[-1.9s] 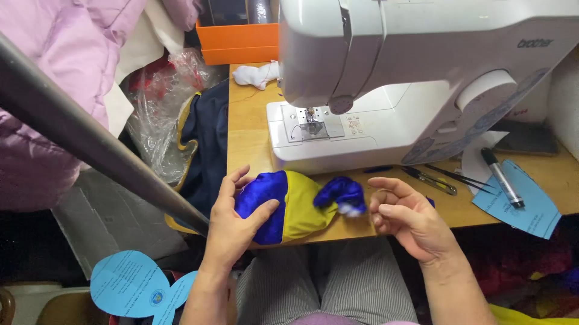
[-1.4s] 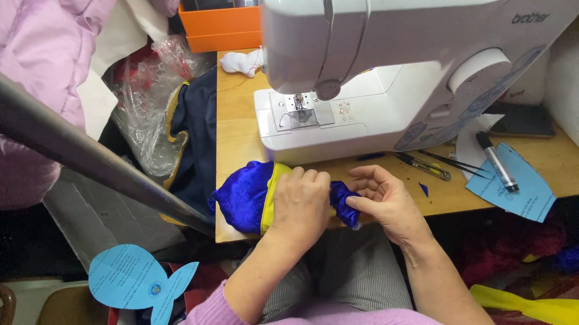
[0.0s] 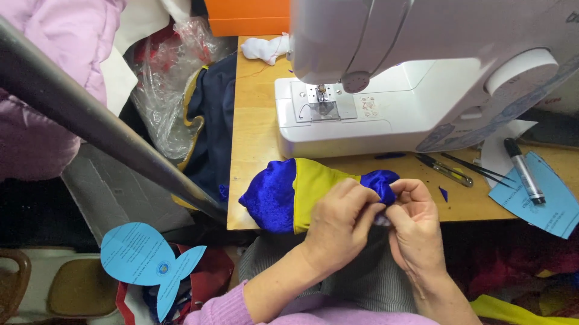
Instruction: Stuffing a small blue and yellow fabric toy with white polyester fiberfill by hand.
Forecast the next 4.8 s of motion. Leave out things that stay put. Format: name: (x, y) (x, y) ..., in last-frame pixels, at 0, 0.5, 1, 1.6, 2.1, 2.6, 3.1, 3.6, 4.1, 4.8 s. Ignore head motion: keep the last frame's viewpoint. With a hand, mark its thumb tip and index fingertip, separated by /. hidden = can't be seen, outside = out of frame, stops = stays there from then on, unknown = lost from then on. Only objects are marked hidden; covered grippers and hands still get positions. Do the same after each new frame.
blue and yellow fabric fish toy: (312, 194) (309, 190) (313, 201) (322, 182) (327, 173) (309, 182) (309, 197) (300, 191) (279, 183) (320, 204)
clump of white fiberfill: hidden hidden hidden hidden hidden (183, 128) (140, 144) (45, 241) (377, 211) (312, 160)
left hand: (378, 203)/(375, 204) (311, 251)/(316, 239) (185, 138)/(189, 128) (268, 18)/(254, 29) unknown
right hand: (383, 208)/(393, 190) (356, 180)/(362, 163) (359, 193)/(369, 171) (355, 182)/(361, 172) (347, 177)/(355, 166) (341, 184)/(362, 166) (374, 192)/(372, 183) (362, 186)/(364, 184) (364, 178)/(366, 174) (370, 163)/(372, 156)

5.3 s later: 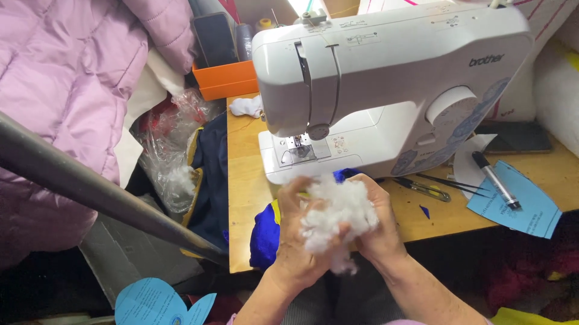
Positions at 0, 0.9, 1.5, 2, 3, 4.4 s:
blue and yellow fabric fish toy: (271, 226) (266, 228) (268, 213) (266, 216) (272, 213) (261, 215)
clump of white fiberfill: (337, 215) (321, 228) (326, 228) (326, 237) (333, 240) (325, 249)
left hand: (345, 226)/(333, 206) (330, 213)/(318, 195) (332, 227)/(326, 210) (318, 224)/(320, 196) (322, 235)/(339, 203) (316, 224)/(323, 199)
right hand: (343, 204)/(345, 197) (326, 208)/(323, 205) (343, 200)/(331, 194) (337, 215)/(337, 211) (338, 201)/(344, 202) (334, 212)/(342, 209)

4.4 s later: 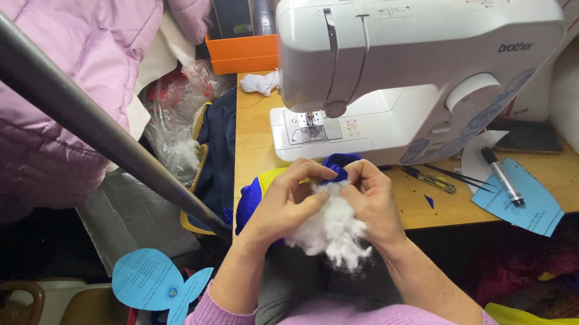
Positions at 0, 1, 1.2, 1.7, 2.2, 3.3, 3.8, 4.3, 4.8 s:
blue and yellow fabric fish toy: (270, 188) (267, 188) (268, 188) (262, 196) (268, 192) (285, 225) (268, 192) stops
clump of white fiberfill: (331, 226) (315, 215) (328, 208) (317, 211) (320, 210) (321, 204) (322, 214) (313, 216) (316, 210)
left hand: (325, 199)/(334, 175) (341, 195)/(308, 182) (309, 197)/(320, 177) (310, 190)/(312, 171) (322, 192)/(326, 172) (312, 195)/(310, 153) (324, 204)/(317, 187) (326, 197)/(308, 184) (324, 190)/(308, 181)
right hand: (342, 191)/(351, 188) (321, 210)/(329, 198) (328, 197)/(339, 194) (343, 195)/(329, 184) (328, 188)/(335, 183) (347, 190)/(350, 187) (329, 196)/(336, 196) (326, 199)/(322, 210) (336, 193)/(332, 191)

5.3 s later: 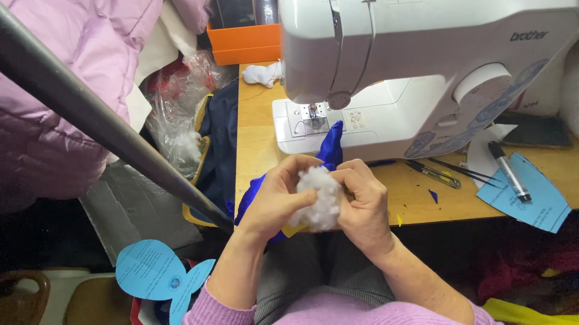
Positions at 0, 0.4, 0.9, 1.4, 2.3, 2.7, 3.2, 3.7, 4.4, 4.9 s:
blue and yellow fabric fish toy: (288, 221) (268, 192) (270, 185) (297, 225) (307, 221) (279, 177) (277, 175) (296, 184) (323, 221) (337, 241)
clump of white fiberfill: (318, 199) (320, 207) (320, 198) (337, 194) (325, 199) (324, 213) (314, 209) (355, 208) hidden hidden
left hand: (318, 197)/(319, 161) (315, 195)/(316, 177) (311, 175)/(313, 168) (328, 213)/(338, 164) (329, 196)/(322, 173) (327, 191)/(306, 186) (313, 179)/(303, 184) (349, 211)/(352, 190) (319, 131)/(321, 149) (326, 146)/(327, 158)
right hand: (332, 181)/(324, 186) (340, 188)/(336, 189) (339, 186)/(322, 186) (351, 175)/(342, 173) (336, 189)/(340, 181) (337, 208)/(336, 204) (321, 213)/(326, 212) (358, 190)/(361, 174) (348, 179)/(351, 179) (355, 186)/(355, 191)

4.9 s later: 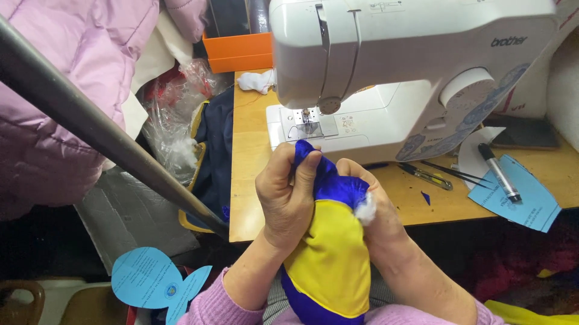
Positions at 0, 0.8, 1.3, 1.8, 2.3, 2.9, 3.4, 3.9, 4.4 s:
blue and yellow fabric fish toy: (327, 242) (316, 255) (341, 235) (333, 274) (322, 240) (314, 267) (332, 266) (329, 222) (344, 230)
left hand: (315, 150)/(317, 161) (326, 154)/(322, 170) (343, 169)/(324, 154) (381, 196)/(364, 202) (336, 219)/(328, 169) (379, 236)/(362, 241) (360, 203)/(346, 210) (312, 171)/(320, 172) (348, 214)/(324, 195)
right hand: (344, 188)/(345, 193) (350, 202)/(337, 183) (349, 182)/(345, 180) (327, 235)/(317, 219) (340, 206)/(334, 199) (320, 219)/(312, 214) (330, 238)/(316, 217) (355, 187)/(340, 196) (354, 172)/(360, 177)

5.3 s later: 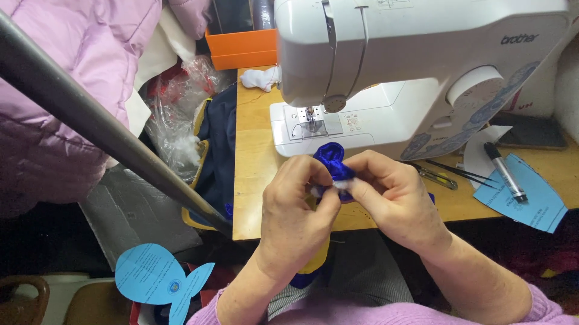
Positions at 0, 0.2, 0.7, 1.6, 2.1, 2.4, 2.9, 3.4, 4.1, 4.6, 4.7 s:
blue and yellow fabric fish toy: (321, 221) (316, 237) (313, 219) (329, 220) (326, 221) (325, 223) (331, 240) (348, 236) (353, 200) (345, 182) (350, 184)
left hand: (328, 188)/(324, 188) (314, 186)/(309, 175) (320, 185)/(322, 181) (333, 175)/(330, 170) (343, 157)/(344, 157) (341, 158)/(343, 158) (355, 178)/(350, 181) (354, 192)/(350, 195) (373, 196)/(352, 179) (347, 132)/(341, 109) (325, 143)/(296, 93)
right hand: (341, 181)/(333, 177) (339, 186)/(330, 182) (329, 175)/(327, 171) (356, 172)/(366, 170) (324, 196)/(329, 176) (329, 205)/(328, 186) (332, 226)/(336, 220) (342, 256)/(345, 212) (329, 210)/(337, 183) (355, 166)/(350, 153) (385, 134)/(371, 123)

